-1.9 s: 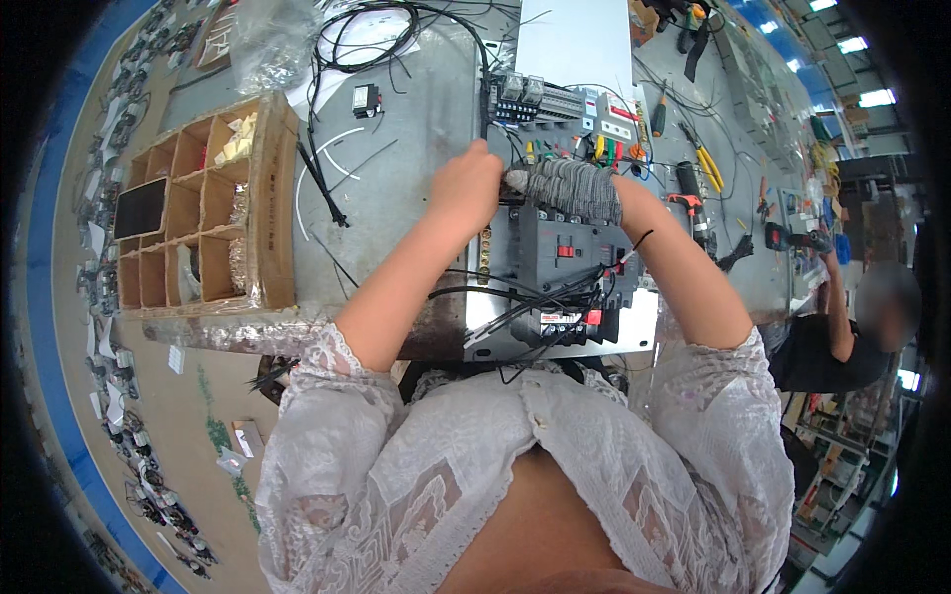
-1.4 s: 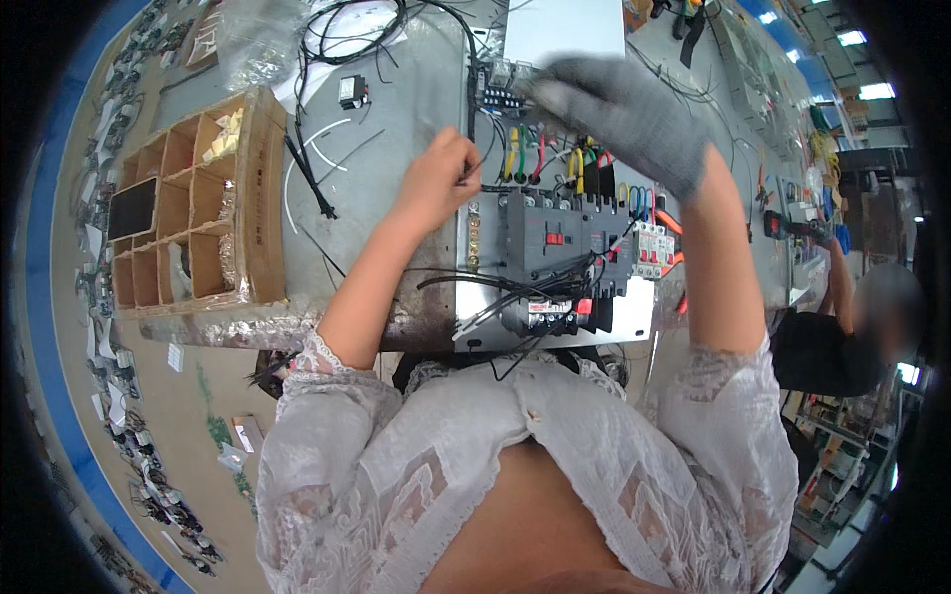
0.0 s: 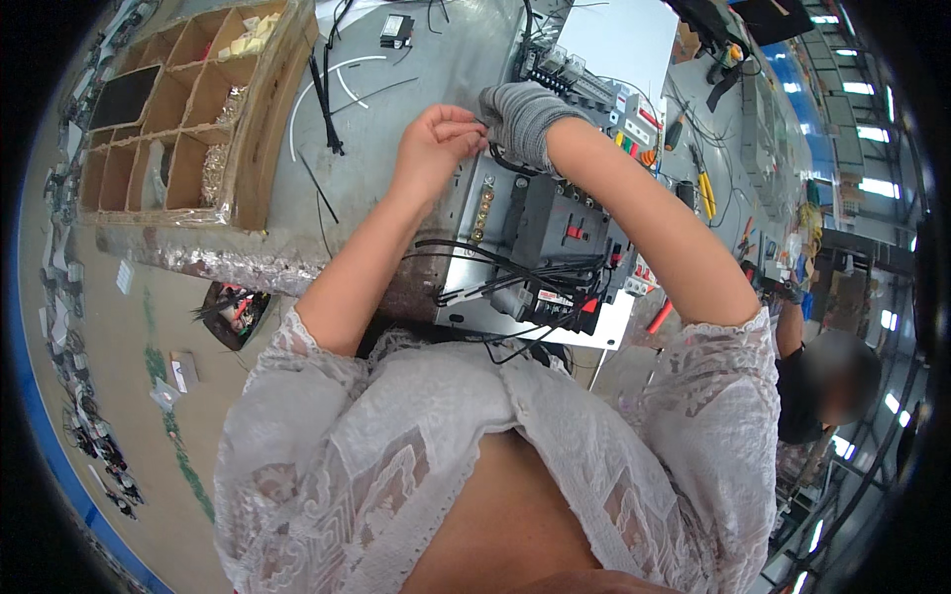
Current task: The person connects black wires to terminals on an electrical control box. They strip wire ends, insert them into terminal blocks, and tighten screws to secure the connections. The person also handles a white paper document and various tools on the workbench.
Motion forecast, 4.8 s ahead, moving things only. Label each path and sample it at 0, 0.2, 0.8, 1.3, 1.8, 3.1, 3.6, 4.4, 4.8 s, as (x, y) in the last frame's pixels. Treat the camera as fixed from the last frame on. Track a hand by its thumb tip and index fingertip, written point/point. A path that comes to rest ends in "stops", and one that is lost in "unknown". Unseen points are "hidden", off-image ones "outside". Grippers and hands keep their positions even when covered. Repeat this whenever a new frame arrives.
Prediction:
left hand: (471, 133)/(470, 120) (468, 133)/(465, 119) (467, 134)/(461, 120) (475, 134)/(470, 117) (470, 137)/(456, 108) (486, 150)/(486, 138) (488, 147)/(487, 142) (492, 141)/(487, 140) (480, 149)/(488, 134)
right hand: (492, 139)/(495, 125) (492, 139)/(500, 129) (498, 141)/(506, 131) (496, 136)/(502, 129) (487, 141)/(493, 125) (494, 137)/(485, 118) (469, 150)/(466, 145) (457, 142)/(460, 141) outside

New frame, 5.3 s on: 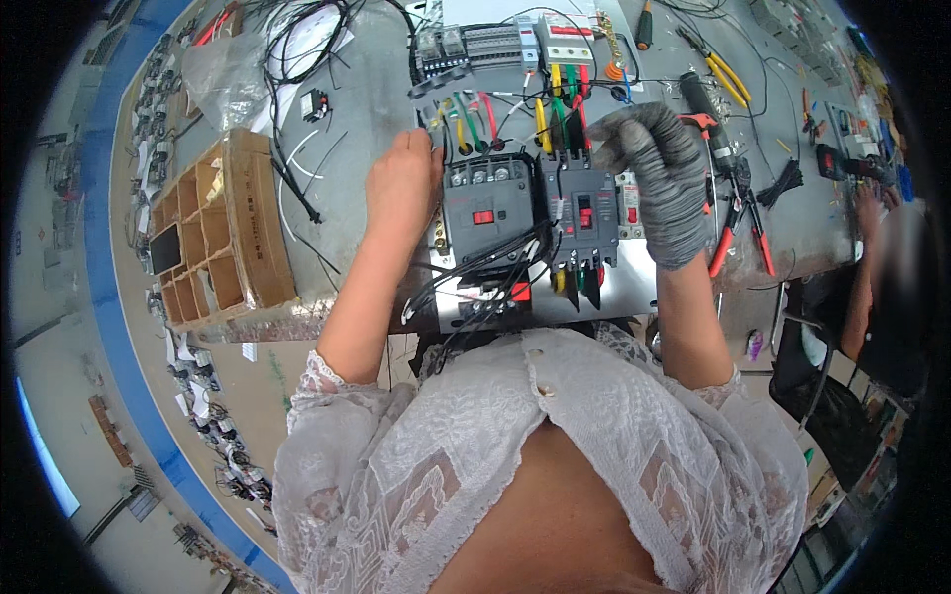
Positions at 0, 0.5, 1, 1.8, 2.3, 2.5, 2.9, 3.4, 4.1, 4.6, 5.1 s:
bundle of black wires: (505, 255) (512, 253) (512, 253) (512, 253) (512, 253) (512, 253) (502, 249) (499, 168) (458, 148) (497, 174) (489, 184)
black cable tie: (411, 149) (392, 150) (422, 146) (402, 146) (410, 140) (419, 129) (419, 129) hidden hidden hidden hidden
left hand: (434, 154)/(420, 154) (422, 155)/(417, 171) (423, 157)/(408, 156) (416, 163)/(413, 156) (411, 170)/(407, 156) (367, 196)/(366, 180) (480, 287)/(463, 243) (457, 178)/(445, 164) (436, 179)/(429, 157) (498, 177)/(502, 143) (497, 170)/(495, 151)
right hand: (626, 124)/(607, 123) (580, 163)/(574, 153) (578, 164)/(572, 152) (581, 164)/(573, 153) (603, 142)/(589, 139) (650, 155)/(633, 143) (608, 225)/(605, 211) (587, 204)/(584, 189) (519, 180)/(522, 155) (523, 195)/(527, 169) (526, 196)/(527, 173)

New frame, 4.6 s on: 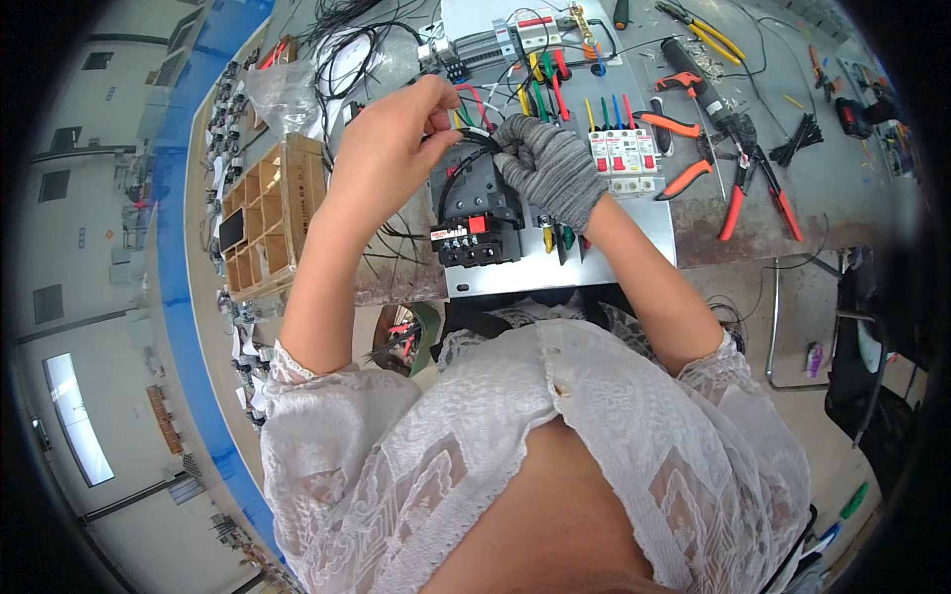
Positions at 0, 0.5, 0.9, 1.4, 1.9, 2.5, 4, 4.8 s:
bundle of black wires: (458, 137) (450, 143) (426, 149) (442, 146) (463, 139) (454, 143) (459, 161) (456, 179)
left hand: (450, 134)/(445, 107) (444, 127)/(442, 113) (394, 115)/(392, 96) (457, 126)/(459, 112) (444, 145)/(449, 134) (431, 141)/(436, 134) (498, 137)/(491, 139) (473, 102)/(477, 95)
right hand: (498, 159)/(500, 138) (499, 159)/(499, 141) (504, 160)/(506, 145) (501, 161)/(504, 144) (498, 159)/(503, 141) (501, 161)/(500, 142) (504, 162)/(507, 142) (516, 171)/(515, 155)

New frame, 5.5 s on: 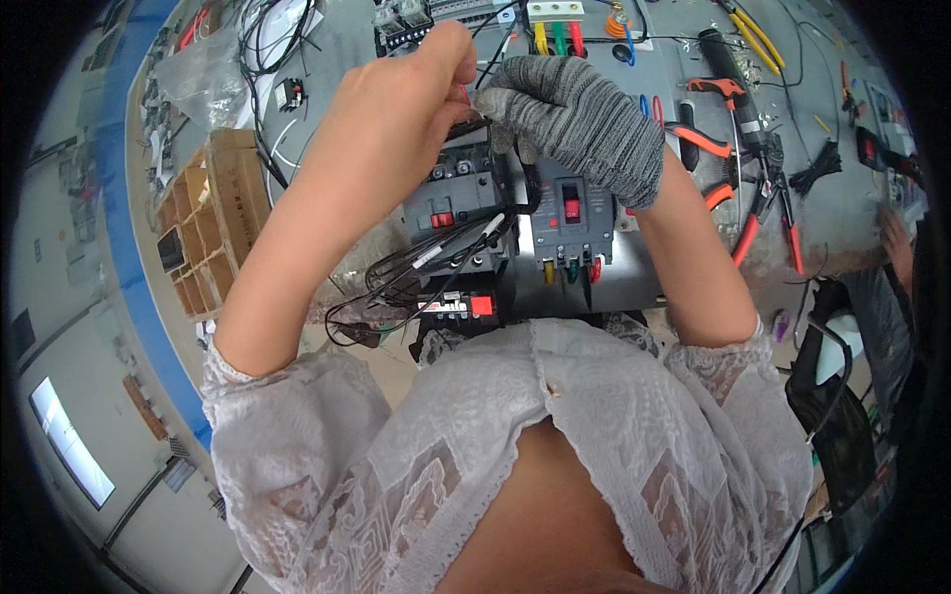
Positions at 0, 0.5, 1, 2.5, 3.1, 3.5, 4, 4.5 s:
bundle of black wires: (453, 241) (459, 242) (458, 242) (515, 192) (517, 153) (520, 180) (512, 185) (515, 191)
left hand: (458, 95)/(459, 71) (424, 104)/(447, 84) (461, 134)/(465, 117) (496, 254)/(509, 218) (501, 225)/(500, 218) (508, 247)/(510, 239) (517, 249)/(527, 228) (523, 243)/(526, 231)
right hand: (482, 108)/(484, 110) (509, 149)/(506, 129) (524, 233)/(522, 204) (493, 102)/(489, 87) (512, 110)/(506, 90) (517, 128)/(498, 114) (516, 139)/(473, 128) (508, 135)/(496, 130)

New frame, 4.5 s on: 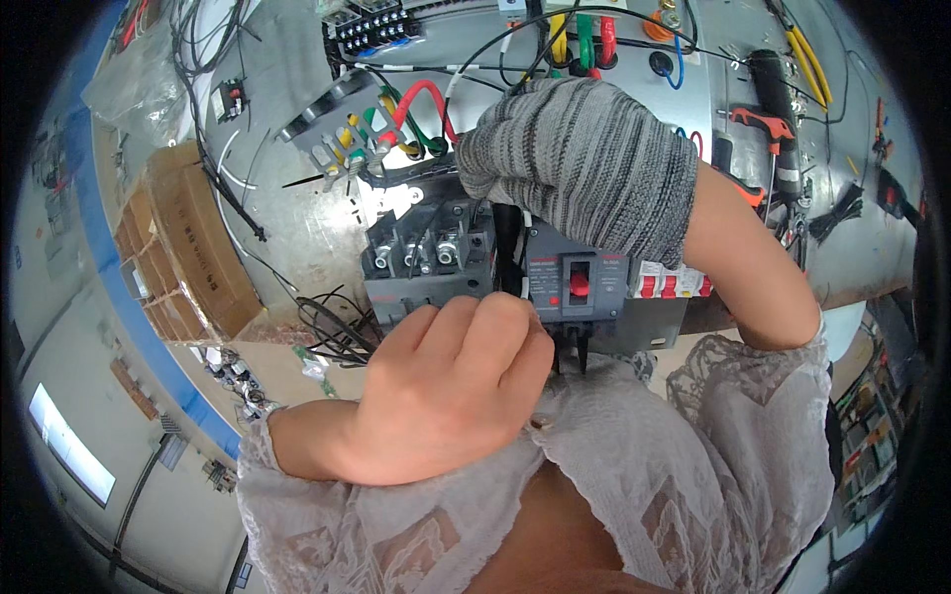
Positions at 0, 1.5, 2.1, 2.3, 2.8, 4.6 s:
bundle of black wires: (508, 267) (474, 329) (458, 317) (360, 323) (326, 341) (307, 386)
left hand: (515, 332)/(520, 326) (454, 370)/(447, 333) (410, 339)/(410, 317) (317, 356)/(302, 330) (303, 383)/(313, 339) (359, 388)/(362, 383)
right hand: (502, 180)/(485, 172) (507, 173)/(482, 145) (635, 335)/(627, 310) (554, 393)/(488, 355) (477, 304)/(429, 326) (321, 414)/(321, 395)

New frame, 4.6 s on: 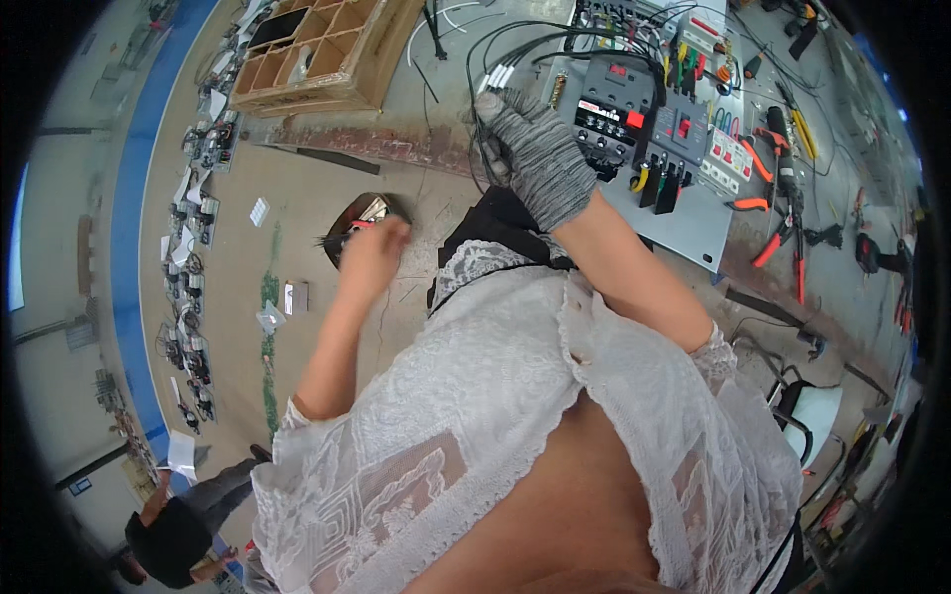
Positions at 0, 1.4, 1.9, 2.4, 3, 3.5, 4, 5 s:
bundle of black wires: (517, 59) (527, 71) (540, 68) (565, 57) (606, 56) (610, 54) (599, 56) (595, 58)
left hand: (405, 232)/(405, 235) (480, 117)/(489, 133) (488, 123)/(487, 138) (495, 108)/(483, 117) (593, 66)/(593, 41) (590, 57)/(594, 43) (587, 38)/(589, 34) outside
right hand: (483, 99)/(472, 109) (508, 141)/(500, 124) (514, 120)/(504, 113) (543, 107)/(531, 96) (573, 100)/(558, 87) (569, 60)/(554, 55) (573, 63)/(553, 49) (648, 95)/(657, 82)

